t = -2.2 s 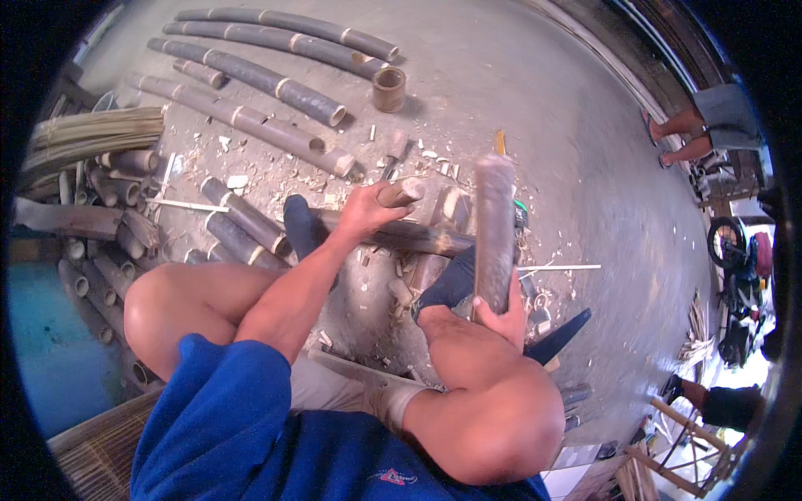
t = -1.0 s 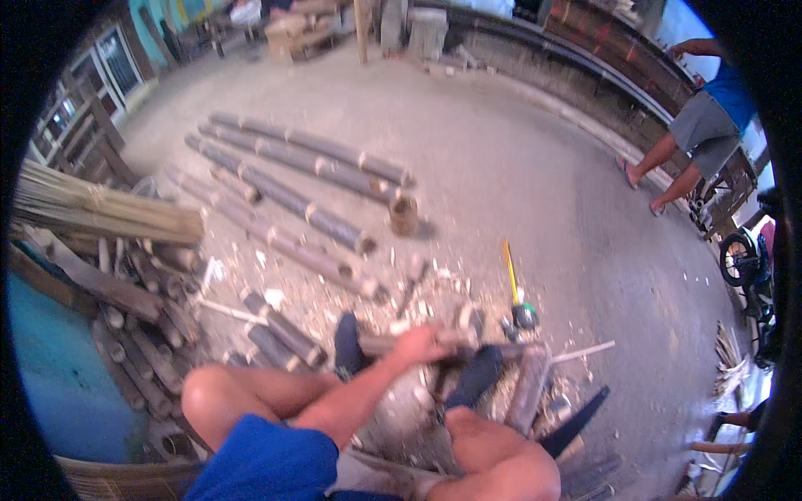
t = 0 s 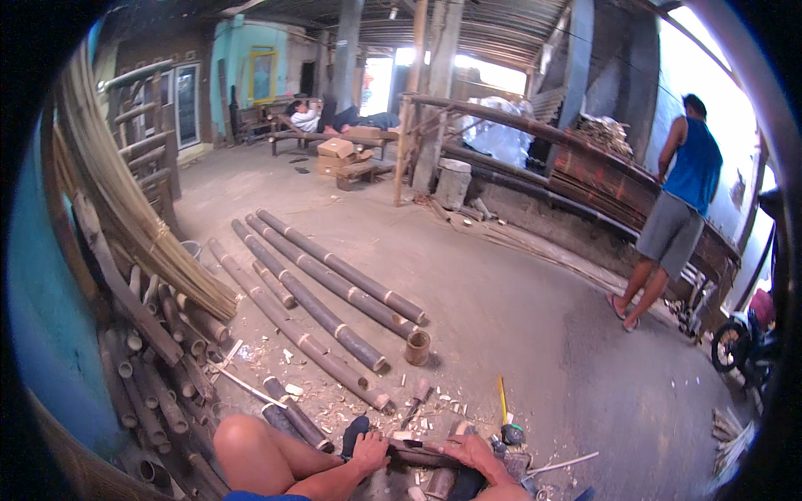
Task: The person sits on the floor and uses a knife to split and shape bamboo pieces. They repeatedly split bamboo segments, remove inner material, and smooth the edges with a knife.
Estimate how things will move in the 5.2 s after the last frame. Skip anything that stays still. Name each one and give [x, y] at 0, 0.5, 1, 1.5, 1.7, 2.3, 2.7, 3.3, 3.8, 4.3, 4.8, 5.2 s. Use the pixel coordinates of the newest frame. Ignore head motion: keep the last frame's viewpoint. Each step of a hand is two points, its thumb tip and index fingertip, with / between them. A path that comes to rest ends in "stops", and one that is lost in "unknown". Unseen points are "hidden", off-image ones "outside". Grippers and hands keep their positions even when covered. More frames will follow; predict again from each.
wooden-handled knife: [429, 446] [539, 408] [423, 488] [413, 480] [417, 475] [422, 475] [431, 476] [443, 477] [436, 478] [440, 477] [444, 482] [456, 483]
dark bamboo segment: [420, 456] [433, 456] [435, 456] [433, 456] [429, 454] [451, 456] stops
right hand: [441, 448]/[449, 440] [539, 425]/[535, 420] [422, 494]/outside [407, 477]/[401, 479] [403, 474]/[402, 478] [403, 472]/[403, 475] [414, 471]/[410, 475] [426, 471]/[421, 476] [419, 470]/[416, 474] [420, 470]/[417, 475] [427, 476]/[422, 481] [440, 476]/[432, 482]

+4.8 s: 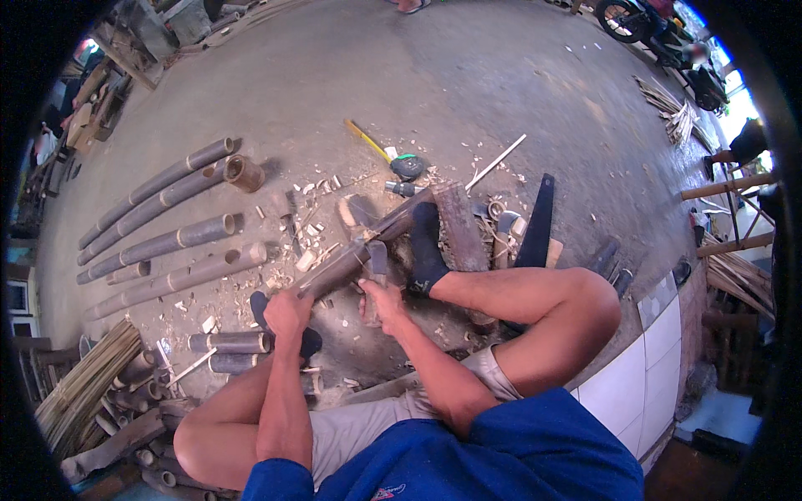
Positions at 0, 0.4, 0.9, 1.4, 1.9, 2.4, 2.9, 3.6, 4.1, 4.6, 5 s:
wooden-handled knife: [376, 279] [388, 270] [391, 260] [382, 265] [392, 323] stops
left hand: [308, 294]/[297, 294] [304, 294]/[294, 295] [303, 297]/[293, 296] [293, 276]/[275, 282] [289, 254]/[271, 268] [289, 257]/[273, 273] [302, 269]/[287, 289] [307, 284]/[288, 289] [351, 285]/[334, 262] [337, 287]/[325, 259] [341, 283]/[323, 260]
right hand: [361, 281]/[364, 287] [374, 270]/[373, 280] [375, 266]/[382, 273] [373, 276]/[388, 274] [382, 269]/[398, 256] [412, 214]/[411, 201] [416, 216]/[415, 204] [413, 234]/[420, 216] [411, 228]/[423, 219] [419, 242]/[429, 236] [416, 261]/[428, 254]

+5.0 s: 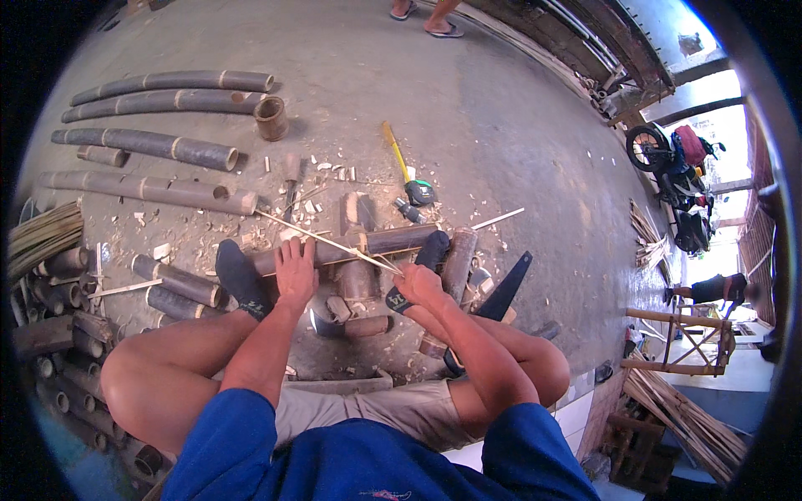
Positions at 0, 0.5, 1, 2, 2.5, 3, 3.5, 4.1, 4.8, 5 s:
wooden-handled knife: [351, 328] [351, 328] [351, 328] [352, 326] [413, 356] [370, 334] [361, 331] [341, 283] [368, 264] [384, 319]
dark bamboo segment: [347, 249] [346, 248] [346, 248] [287, 207] [313, 261] [340, 308] stops
thin bamboo strip: [332, 243] [343, 265] [521, 269] [532, 316] stops
left hand: [314, 269]/[307, 240] [383, 267]/[393, 280] [352, 261]/[360, 271] [273, 191]/[260, 196] [288, 208]/[298, 218] [317, 261]/[328, 264] [318, 264]/[330, 266] stops
right hand: [392, 278]/[403, 276] [381, 298]/[387, 300] [490, 300]/[482, 296] [357, 333]/[359, 325] [432, 373]/[406, 367] [378, 352]/[380, 315] [373, 353]/[371, 322] [342, 300]/[348, 272] [369, 271]/[364, 261] [394, 328]/[379, 324]

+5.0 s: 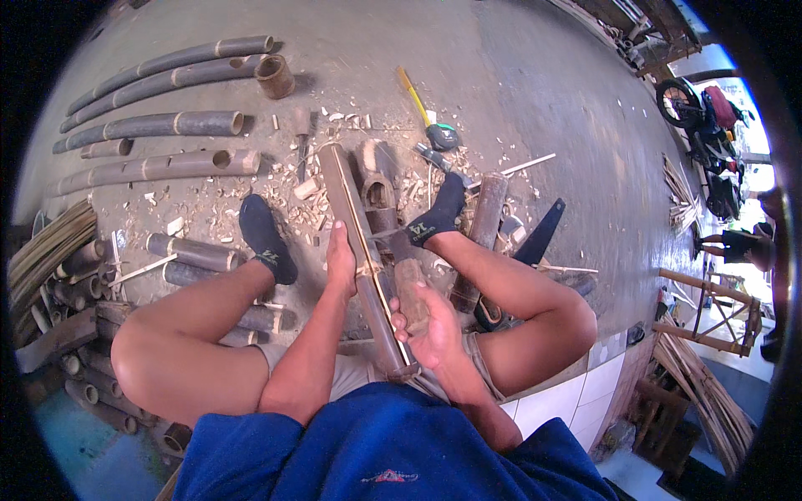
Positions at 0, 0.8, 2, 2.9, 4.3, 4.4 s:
wooden-handled knife: [406, 273] [402, 284] [354, 162] [390, 269] [364, 189] [364, 187]
right hand: [418, 282]/[403, 279] [415, 294]/[401, 295] [354, 161]/[351, 159] [383, 287]/[387, 259] [359, 195]/[359, 179] [359, 195]/[359, 178]

